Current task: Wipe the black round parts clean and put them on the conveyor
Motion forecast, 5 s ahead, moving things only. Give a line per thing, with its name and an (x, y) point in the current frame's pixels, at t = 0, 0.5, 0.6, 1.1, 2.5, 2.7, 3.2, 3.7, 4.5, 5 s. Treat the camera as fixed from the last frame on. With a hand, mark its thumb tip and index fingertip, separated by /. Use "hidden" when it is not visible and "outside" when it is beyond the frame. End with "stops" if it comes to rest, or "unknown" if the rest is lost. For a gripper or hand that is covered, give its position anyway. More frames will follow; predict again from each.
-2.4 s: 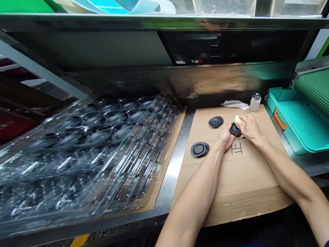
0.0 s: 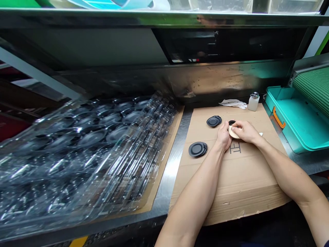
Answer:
cream half-round sponge: (233, 132) (238, 127) (236, 123) (233, 122) (254, 122) (254, 122) (254, 122) (254, 122) (249, 122) (233, 123)
small twisted white cloth: (260, 134) (260, 134) (260, 134) (260, 134) (235, 126) (235, 122) (235, 126) (229, 132) (243, 140) (243, 140)
right hand: (234, 128)/(232, 129) (236, 125)/(235, 125) (236, 123)/(236, 122) (233, 123)/(233, 122) (237, 127)/(236, 130) (235, 123)/(234, 126) (236, 126)/(234, 129) (229, 134)/(227, 136) (249, 117)/(251, 123) (234, 128)/(232, 125)

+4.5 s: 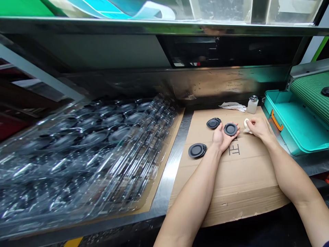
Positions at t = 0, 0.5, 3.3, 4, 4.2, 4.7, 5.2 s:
black round part: (230, 129) (228, 128) (230, 124) (225, 129) (226, 131) (220, 131) (198, 147)
black round part: (197, 150) (197, 150) (197, 150) (197, 150) (197, 150) (197, 150) (205, 152)
cream half-round sponge: (247, 124) (232, 125) (249, 122) stops
left hand: (223, 123)/(232, 123) (223, 123)/(229, 121) (236, 124)/(229, 119) (227, 128)/(223, 122) (231, 131)/(224, 128) (225, 136)/(217, 132) (205, 153)/(199, 138)
right hand: (248, 120)/(249, 125) (233, 130)/(231, 127) (256, 90)/(252, 104) (246, 124)/(245, 120) stops

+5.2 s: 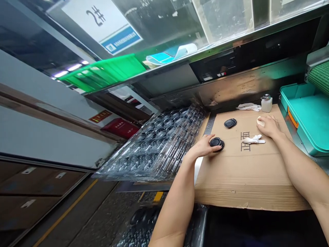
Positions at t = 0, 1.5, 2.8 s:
black round part: (216, 143) (257, 217) (252, 217)
black round part: (219, 146) (258, 219) (253, 219)
left hand: (221, 148)/(217, 136) (259, 206)/(261, 204) (254, 202)/(256, 203)
right hand: (259, 124)/(258, 121) outside outside

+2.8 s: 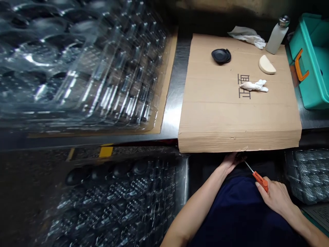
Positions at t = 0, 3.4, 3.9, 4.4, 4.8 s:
black round part: (240, 158) (75, 198) (57, 200) hidden hidden
black round part: (240, 159) (83, 196) (102, 190) hidden hidden
small twisted white cloth: (254, 86) (254, 86) (254, 86) (254, 86) (246, 82)
orange air blow gun: (260, 180) hidden hidden hidden (323, 139)
left hand: (240, 149)/(240, 149) (103, 189)/(76, 189) (124, 182)/(102, 181) (137, 182)/(128, 177) (219, 146)/(232, 143)

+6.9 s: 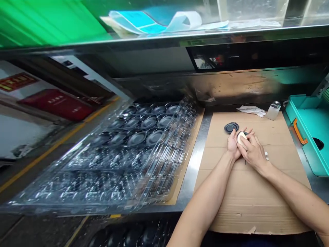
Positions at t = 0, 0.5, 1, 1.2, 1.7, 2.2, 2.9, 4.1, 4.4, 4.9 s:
black round part: (241, 137) (243, 137) (243, 137) (244, 137) (244, 138) (248, 139) stops
cream half-round sponge: (242, 139) (242, 140) (247, 138) (245, 144) (254, 136) (252, 146) (252, 131) (253, 131) (253, 135) (250, 142)
left hand: (236, 129)/(246, 127) (239, 129)/(248, 128) (238, 128)/(249, 128) (239, 129)/(249, 130) (239, 129)/(248, 131) (246, 131)/(253, 131) (241, 130)/(249, 129) (246, 133)/(254, 131) (243, 132)/(250, 133) (248, 133)/(252, 132)
right hand: (240, 142)/(239, 135) (243, 141)/(242, 135) (247, 144)/(245, 141) (246, 148)/(246, 149) (251, 142)/(253, 130) (251, 142)/(251, 143) (249, 133)/(251, 131) (252, 133)/(255, 131) (253, 135)/(255, 132) (251, 137)/(250, 139)

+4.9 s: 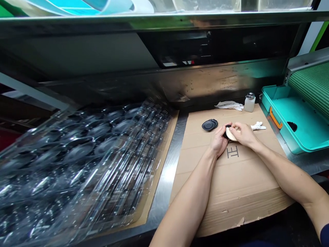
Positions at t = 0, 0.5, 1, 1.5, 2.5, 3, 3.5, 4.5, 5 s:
cream half-round sponge: (231, 134) (229, 128) (226, 131) (235, 126) (247, 114) (247, 114) (247, 114) (243, 116) (235, 123)
small twisted white cloth: (258, 126) (258, 126) (258, 126) (258, 126) (219, 138) (222, 131) (233, 128) (240, 144) (240, 144)
left hand: (227, 125)/(231, 124) (225, 126)/(231, 125) (220, 126)/(227, 125) (218, 126)/(225, 125) (218, 125)/(224, 123) (223, 125)/(226, 126) (226, 125)/(230, 127) (217, 124)/(225, 122) (217, 124)/(222, 123)
right hand: (230, 129)/(230, 131) (229, 124)/(232, 125) (227, 128)/(229, 126) (236, 123)/(237, 123) (225, 136)/(223, 138) (227, 128)/(226, 131) (233, 126)/(233, 128) (243, 120)/(242, 117) (236, 130)/(235, 126)

